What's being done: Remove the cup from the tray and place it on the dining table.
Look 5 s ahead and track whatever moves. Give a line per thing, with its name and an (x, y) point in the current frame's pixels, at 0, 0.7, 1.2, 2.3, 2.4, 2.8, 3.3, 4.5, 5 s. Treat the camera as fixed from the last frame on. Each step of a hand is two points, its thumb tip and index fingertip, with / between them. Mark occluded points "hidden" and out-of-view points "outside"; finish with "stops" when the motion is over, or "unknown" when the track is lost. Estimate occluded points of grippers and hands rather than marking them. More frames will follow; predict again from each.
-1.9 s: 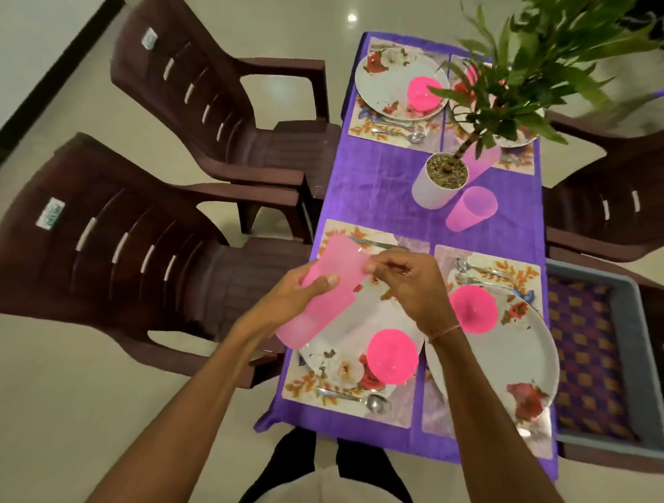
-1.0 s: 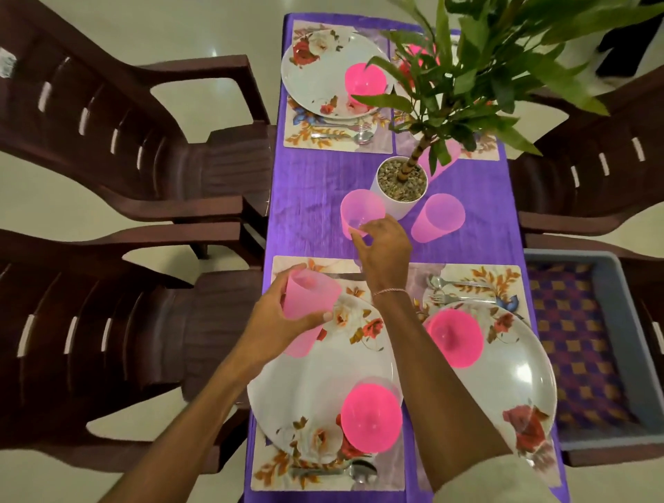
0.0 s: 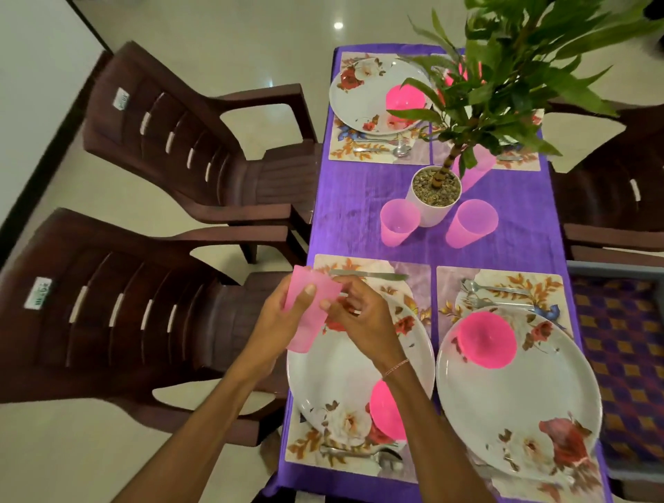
pink plastic cup: (310, 307) outside outside (35, 44) (47, 29) (128, 5) (188, 20) (353, 32) (398, 88)
left hand: (312, 286)/(317, 275) outside outside (4, 25)/(43, 27) (17, 10)/(53, 10) outside (158, 8)/(199, 19) (347, 9)/(367, 23) (398, 61)/(411, 57)
right hand: (321, 301)/(328, 281) outside outside (16, 38)/(35, 33) (28, 23)/(45, 18) outside (162, 1)/(172, 7) (342, 1)/(340, 12) (393, 65)/(390, 67)

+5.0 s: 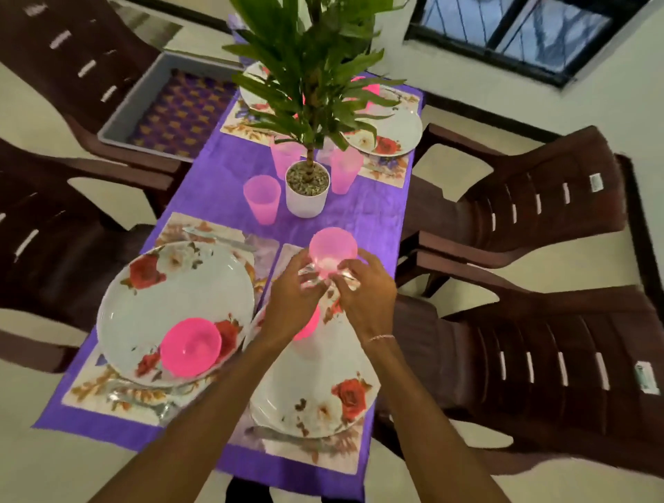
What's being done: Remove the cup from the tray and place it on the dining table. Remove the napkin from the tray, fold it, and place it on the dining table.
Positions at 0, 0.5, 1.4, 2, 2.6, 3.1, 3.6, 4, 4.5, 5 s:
pink plastic cup: (332, 252) (334, 220) (327, 217) stops
left hand: (326, 284)/(320, 258) (332, 252)/(322, 211) (276, 277)/(267, 248) (35, 353)/(16, 311) outside outside outside outside outside (149, 24)/(170, 35)
right hand: (334, 276)/(341, 269) (328, 240)/(333, 235) (327, 257)/(335, 243) (99, 330)/(128, 292) outside outside outside outside outside/(98, 3) (154, 51)/(155, 56)

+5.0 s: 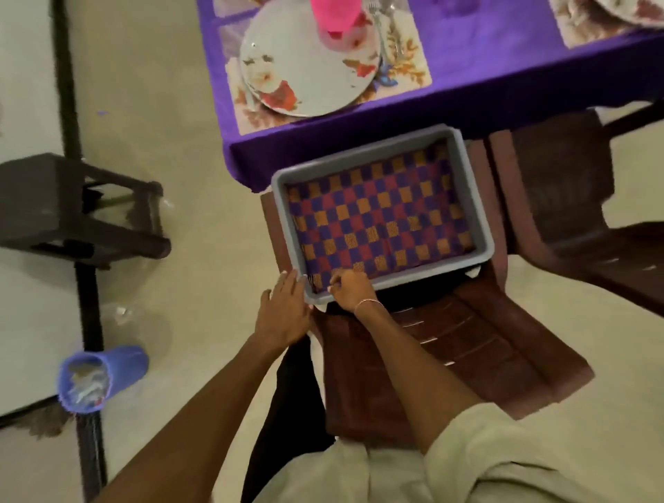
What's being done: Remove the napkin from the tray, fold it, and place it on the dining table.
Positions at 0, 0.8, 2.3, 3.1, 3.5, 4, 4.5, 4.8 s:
purple and orange checkered napkin: (379, 216) (379, 216) (368, 251) (385, 225) (377, 207) (378, 150) (365, 157) (354, 152)
left hand: (307, 303)/(301, 273) (288, 270)/(303, 252) (331, 205)/(322, 226) (388, 138)/(394, 145) (408, 129)/(416, 133) (376, 12)/(382, 8) (277, 99)/(306, 88) (268, 83)/(289, 60)
right hand: (330, 288)/(333, 288) (323, 282)/(327, 283) (396, 245)/(383, 260) (383, 302)/(408, 270) (378, 266)/(379, 264) (473, 195)/(459, 189) (426, 180)/(449, 161) (417, 160)/(435, 148)

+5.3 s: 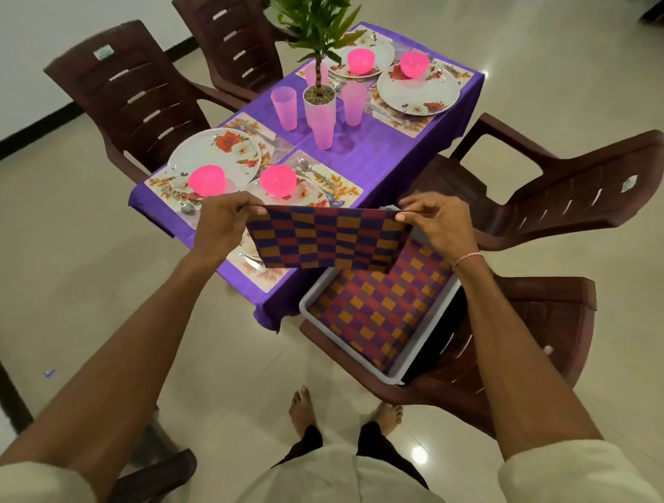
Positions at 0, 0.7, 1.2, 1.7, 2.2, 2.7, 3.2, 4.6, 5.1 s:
purple and orange checkered napkin: (327, 238) (260, 242) (193, 201) (187, 181) (129, 162) (89, 200) (71, 193) outside outside
left hand: (260, 208)/(265, 213) (182, 224)/(195, 218) (147, 188)/(151, 178) (163, 158)/(164, 151) (65, 142)/(78, 139) (30, 174)/(45, 180) outside/(9, 170) outside outside
right hand: (398, 215)/(401, 212) (314, 169)/(315, 176) (216, 159)/(219, 155) (168, 164)/(164, 146) (202, 171)/(193, 166) (160, 202)/(158, 191) (164, 203)/(165, 202) outside outside

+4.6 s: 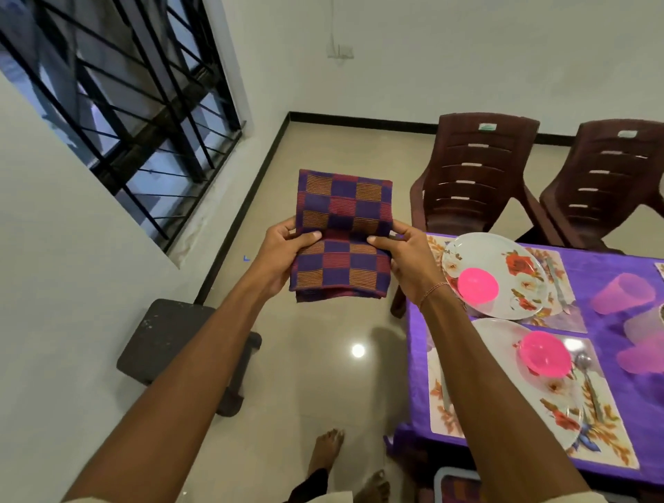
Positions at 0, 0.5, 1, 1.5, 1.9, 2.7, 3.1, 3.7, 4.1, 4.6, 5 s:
purple and orange checkered napkin: (342, 236) (306, 268) (290, 257) (295, 245) (339, 274) (599, 459) (633, 473) (648, 432) (652, 436) (658, 436) (659, 436)
left hand: (318, 235)/(317, 222) (271, 248)/(279, 240) (225, 235)/(259, 236) (271, 233)/(273, 225) (326, 275)/(318, 270) (599, 433)/(602, 428) outside (660, 405)/(639, 407) (633, 407)/(640, 391) (651, 427)/outside (647, 436)/outside
right hand: (371, 238)/(372, 224) (344, 246)/(330, 237) (334, 243)/(322, 243) (317, 247)/(321, 236) (356, 286)/(357, 281) (642, 481)/(645, 481) outside outside outside (654, 449)/outside outside

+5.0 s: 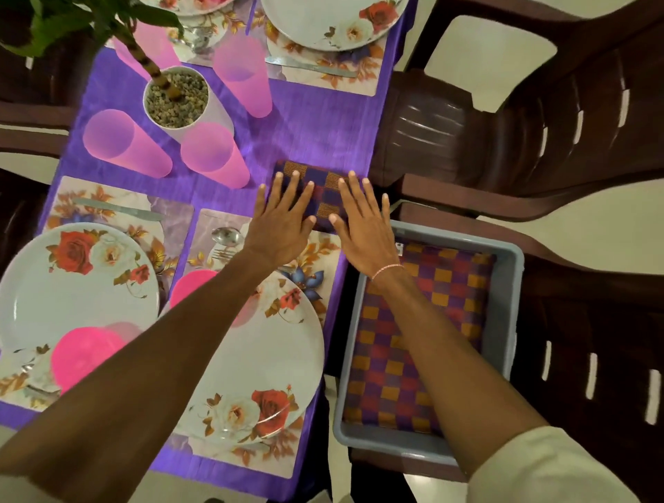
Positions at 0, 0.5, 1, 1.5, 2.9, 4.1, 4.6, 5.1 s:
purple and orange checkered napkin: (417, 337) (417, 337) (417, 337) (417, 337) (467, 389) outside outside outside
left hand: (310, 215)/(307, 183) (378, 339)/(387, 333) (376, 350)/(377, 326) (380, 356)/(382, 329) (410, 339)/(421, 351) unknown
right hand: (335, 213)/(344, 181) (448, 357)/(446, 352) (448, 354)/(446, 347) (450, 341)/(450, 344) (520, 380)/(531, 355) unknown

